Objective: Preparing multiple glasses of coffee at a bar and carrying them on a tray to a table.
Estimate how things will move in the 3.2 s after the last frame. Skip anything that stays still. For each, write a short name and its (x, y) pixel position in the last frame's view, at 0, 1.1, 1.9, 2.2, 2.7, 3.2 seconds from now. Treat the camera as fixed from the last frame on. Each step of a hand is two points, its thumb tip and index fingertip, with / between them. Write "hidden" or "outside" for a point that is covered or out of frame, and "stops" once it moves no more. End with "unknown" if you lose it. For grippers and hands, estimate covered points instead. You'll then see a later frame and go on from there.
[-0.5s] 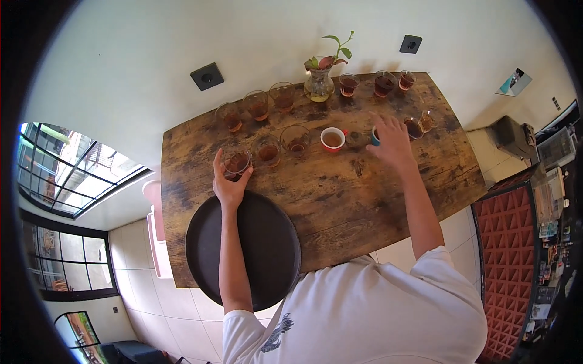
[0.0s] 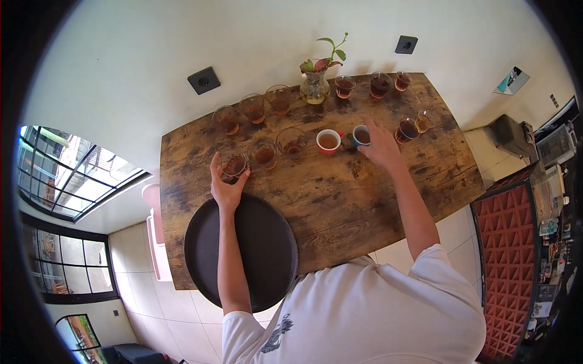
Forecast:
wide glass of dark coffee: (381, 86) (381, 86) (373, 87) (364, 84) stops
right hand: (360, 148)/(366, 116) (343, 93)/(354, 78) (371, 90)/(382, 68) (361, 88)/(373, 65) (399, 81)/(413, 67) (392, 83)/(404, 69)

